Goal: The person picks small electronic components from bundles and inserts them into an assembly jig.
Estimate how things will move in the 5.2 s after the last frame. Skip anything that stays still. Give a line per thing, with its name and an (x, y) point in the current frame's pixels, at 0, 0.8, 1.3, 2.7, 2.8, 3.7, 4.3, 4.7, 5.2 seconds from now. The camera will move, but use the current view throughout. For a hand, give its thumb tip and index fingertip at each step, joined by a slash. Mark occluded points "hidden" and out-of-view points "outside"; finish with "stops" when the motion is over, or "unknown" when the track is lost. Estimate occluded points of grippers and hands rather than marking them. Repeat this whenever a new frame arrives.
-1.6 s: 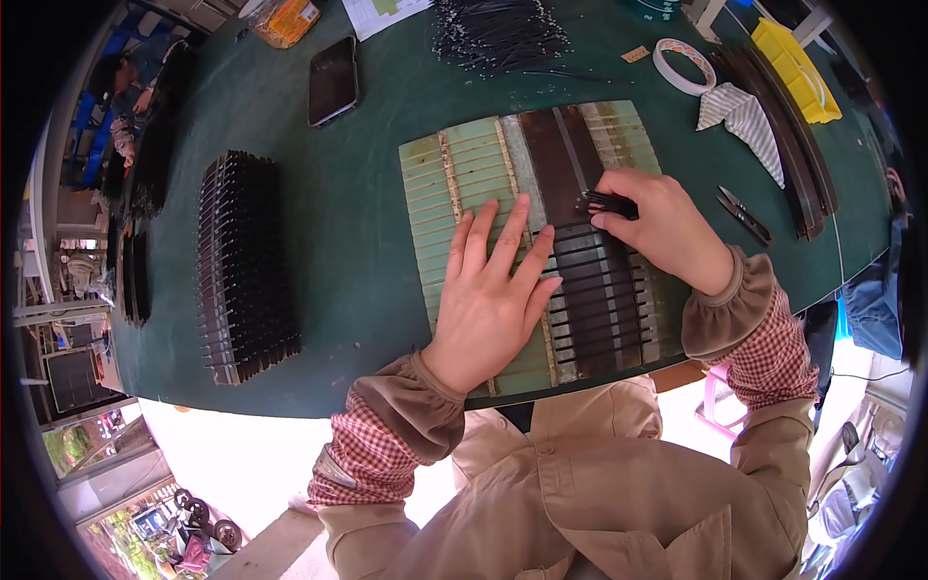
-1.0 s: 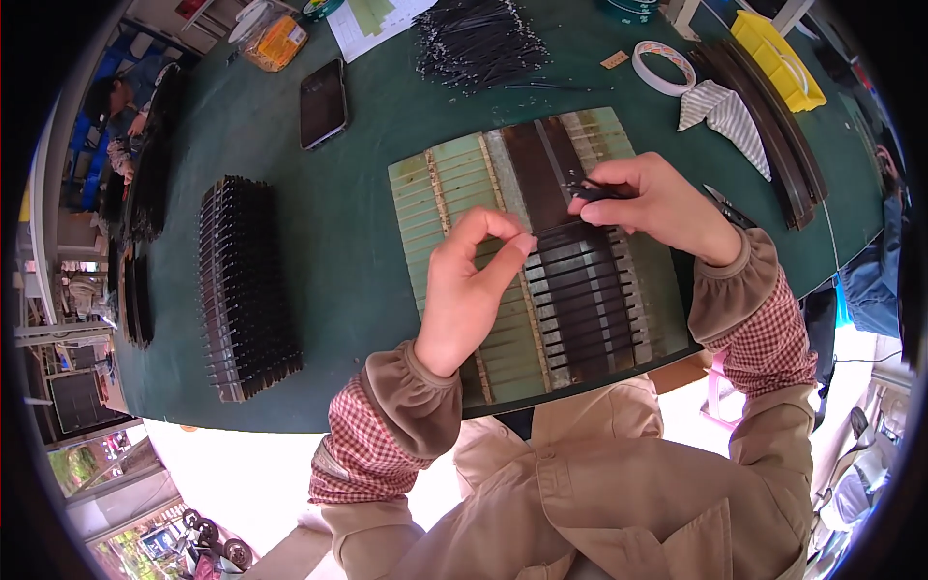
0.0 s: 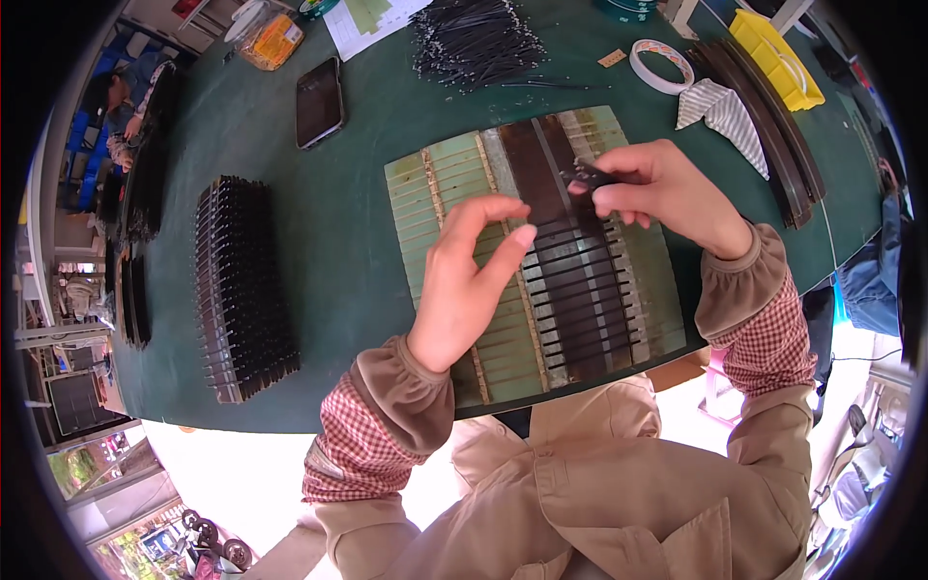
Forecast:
bundle of thin black wire components: (592, 177) (586, 175) (585, 178) (576, 169) (574, 169) (619, 165) (596, 188) (609, 168) (607, 160)
left hand: (516, 237)/(514, 210) (489, 242)/(491, 229) (489, 243)/(494, 222) (482, 231)/(486, 218) (482, 231)/(485, 218) (510, 248)/(519, 217) (507, 254)/(527, 221) (514, 248)/(525, 212) (518, 244)/(521, 204)
right hand: (602, 195)/(600, 194) (572, 202)/(575, 191) (574, 201)/(573, 184) (561, 189)/(559, 178) (560, 190)/(558, 177) (599, 187)/(610, 169) (587, 200)/(594, 187) (590, 186)/(599, 173) (590, 171)/(599, 161)

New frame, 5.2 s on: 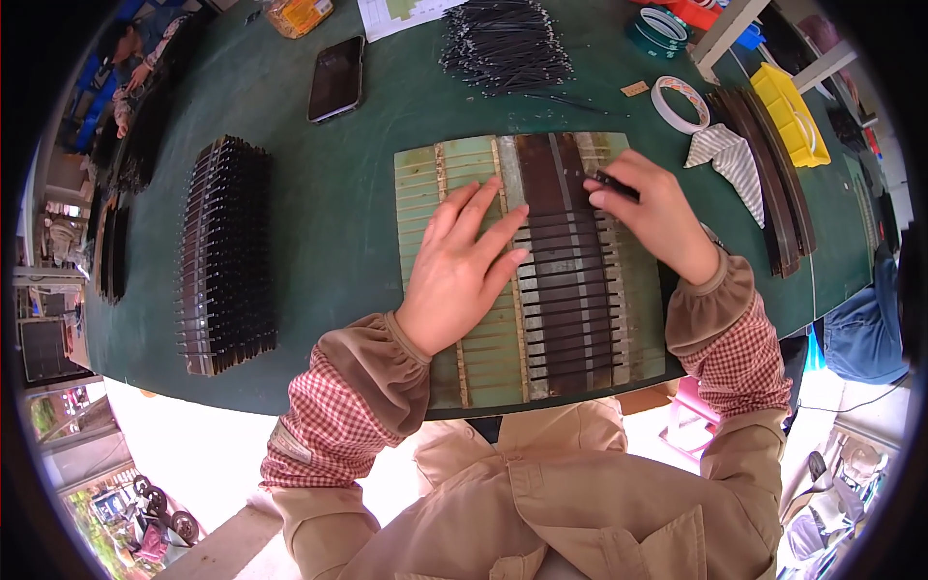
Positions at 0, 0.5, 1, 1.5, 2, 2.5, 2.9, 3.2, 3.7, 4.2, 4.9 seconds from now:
bundle of thin black wire components: (613, 183) (591, 177) (597, 172) (596, 175) (566, 172) (583, 164) (574, 170) (582, 159) (551, 160) (574, 153) (566, 148)
left hand: (514, 251)/(524, 212) (506, 214)/(502, 197) (480, 222)/(486, 204) (514, 239)/(515, 205) (538, 198)/(537, 179) (479, 207)/(484, 189) (505, 223)/(514, 192) (515, 188)/(516, 166) (521, 183)/(513, 181) (478, 189)/(482, 177) (518, 178)/(526, 159)
right hand: (595, 190)/(605, 182) (574, 197)/(567, 194) (584, 191)/(584, 180) (580, 193)/(579, 178) (572, 188)/(565, 181) (566, 182)/(562, 174) (569, 178)/(567, 162) (583, 169)/(576, 168) (553, 178)/(551, 179) (561, 170)/(568, 167) (568, 165)/(562, 165)

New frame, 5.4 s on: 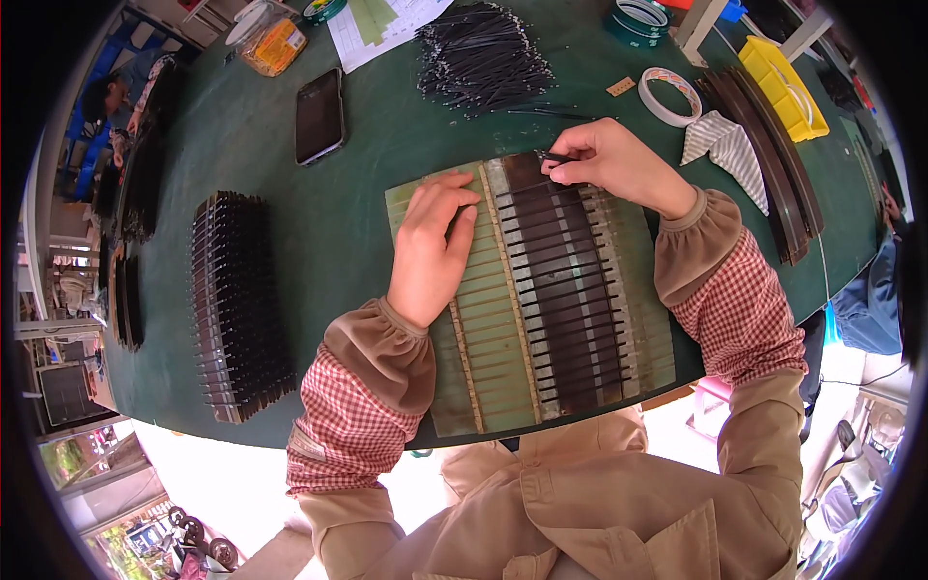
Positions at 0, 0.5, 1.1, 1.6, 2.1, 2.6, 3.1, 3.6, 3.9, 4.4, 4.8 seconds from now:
bundle of thin black wire components: (558, 158) (566, 157) (588, 151) (564, 160) (554, 158) (557, 155) (571, 139) (562, 144) (554, 143) (587, 138) (574, 150)
left hand: (468, 209)/(472, 197) (469, 214)/(475, 198) (492, 220)/(497, 189) (507, 190)/(501, 187) (497, 192)/(494, 187) (474, 204)/(475, 186) (494, 187)/(494, 171) (459, 187)/(461, 178) (465, 194)/(466, 176) (492, 207)/(494, 176) (491, 208)/(496, 179)
right hand: (554, 173)/(547, 170) (554, 176)/(550, 167) (572, 157)/(569, 141) (551, 178)/(548, 177) (548, 175)/(544, 174) (542, 173)/(538, 163) (560, 155)/(558, 150) (549, 158)/(546, 155) (541, 162)/(537, 154) (569, 159)/(577, 149) (559, 165)/(568, 152)

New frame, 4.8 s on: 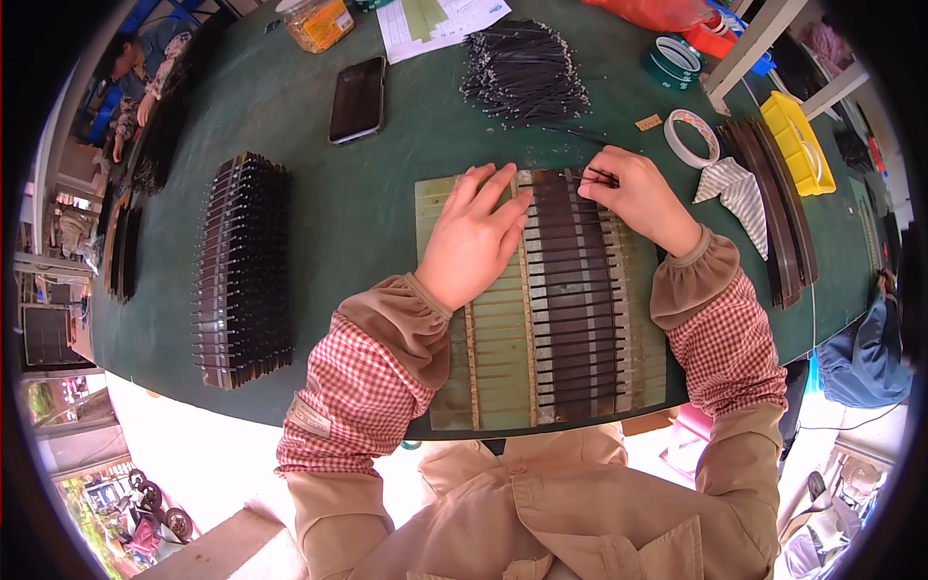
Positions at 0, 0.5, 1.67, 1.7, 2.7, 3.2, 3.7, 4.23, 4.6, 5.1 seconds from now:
bundle of thin black wire components: (600, 178) (584, 132) hidden hidden hidden hidden hidden hidden hidden hidden
green tape roll: hidden hidden (408, 441) (411, 442) (556, 451) (542, 463) (546, 458) (550, 460) (551, 461) hidden
left hand: (517, 220)/(526, 194) (687, 481)/(734, 461) (383, 427)/(389, 420) (383, 429)/(388, 423) (548, 455)/(556, 452) (553, 503)/(566, 482) (555, 500)/(566, 480) (560, 502)/(571, 482) (561, 501)/(574, 483) unknown
right hand: (584, 191)/(594, 180) (585, 138)/(577, 126) (603, 230)/(588, 206) (611, 236)/(596, 211) (629, 276)/(623, 279) (538, 162)/(538, 158) (539, 165)/(540, 159) (580, 186)/(545, 176) (586, 207)/(551, 184) (584, 226)/(545, 206)

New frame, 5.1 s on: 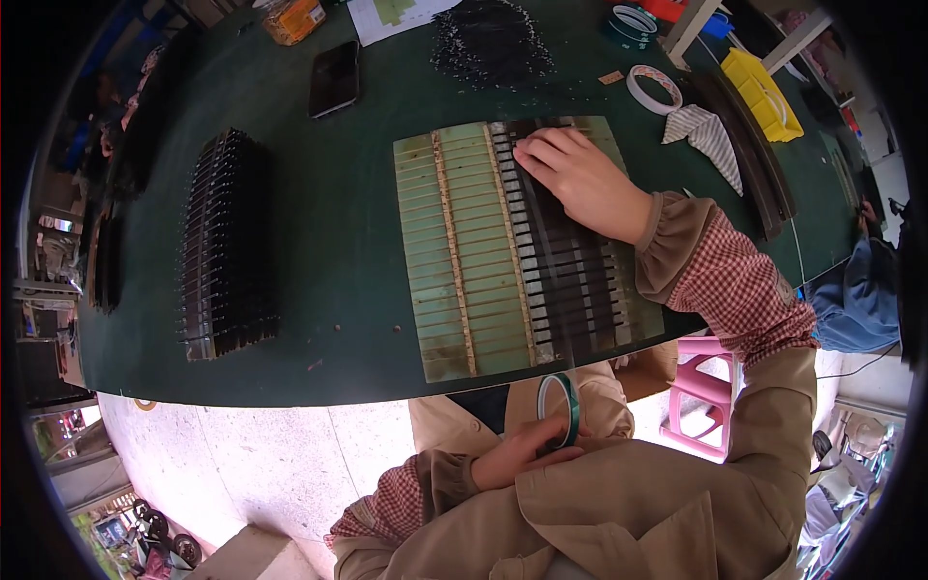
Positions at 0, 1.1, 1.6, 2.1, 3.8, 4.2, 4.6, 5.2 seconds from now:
right hand: (560, 169)/(520, 151) (547, 165)/(528, 157) (564, 181)/(521, 166) (566, 208)/(521, 185) (590, 260)/(551, 233) (586, 285)/(546, 255) (592, 301)/(552, 267) (594, 324)/(549, 295)

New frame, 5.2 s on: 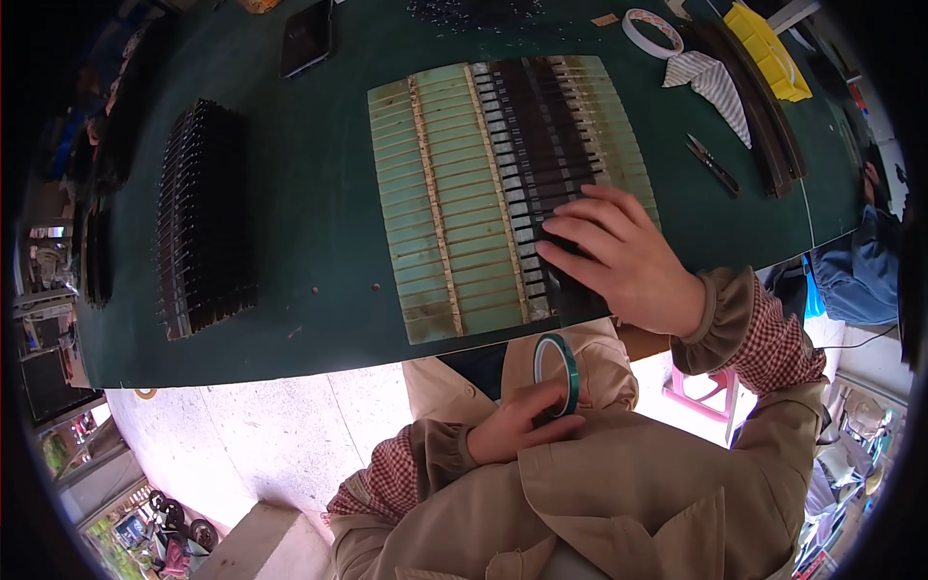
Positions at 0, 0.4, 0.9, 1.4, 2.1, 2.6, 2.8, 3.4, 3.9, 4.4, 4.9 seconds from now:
green tape roll: (555, 376) (554, 375) (553, 374) (549, 373) (544, 357) (557, 377) (569, 376) (566, 377) (580, 371) (589, 370) (582, 365)
black thread snips: (713, 165) (713, 165) (713, 165) (713, 165) (715, 158) (683, 254) (615, 306) (699, 227) (734, 221) hidden hidden
left hand: (575, 426)/(587, 401) (574, 425)/(584, 400) (574, 423)/(583, 399) (570, 404)/(575, 394) (541, 342)/(548, 350) (544, 347)/(551, 339) (555, 343)/(561, 341) (561, 361)/(561, 359) (580, 361)/(577, 353) (597, 405)/(608, 385) (597, 412)/(605, 391)
right hand: (592, 279)/(541, 246) (591, 301)/(553, 264) (598, 309)/(562, 268) (594, 328)/(557, 306) (694, 164)/(703, 134) (659, 255)/(662, 223) (620, 308)/(604, 284) (683, 234)/(686, 204) (603, 335)/(600, 324) (564, 33)/(562, 29) (537, 66)/(532, 62)

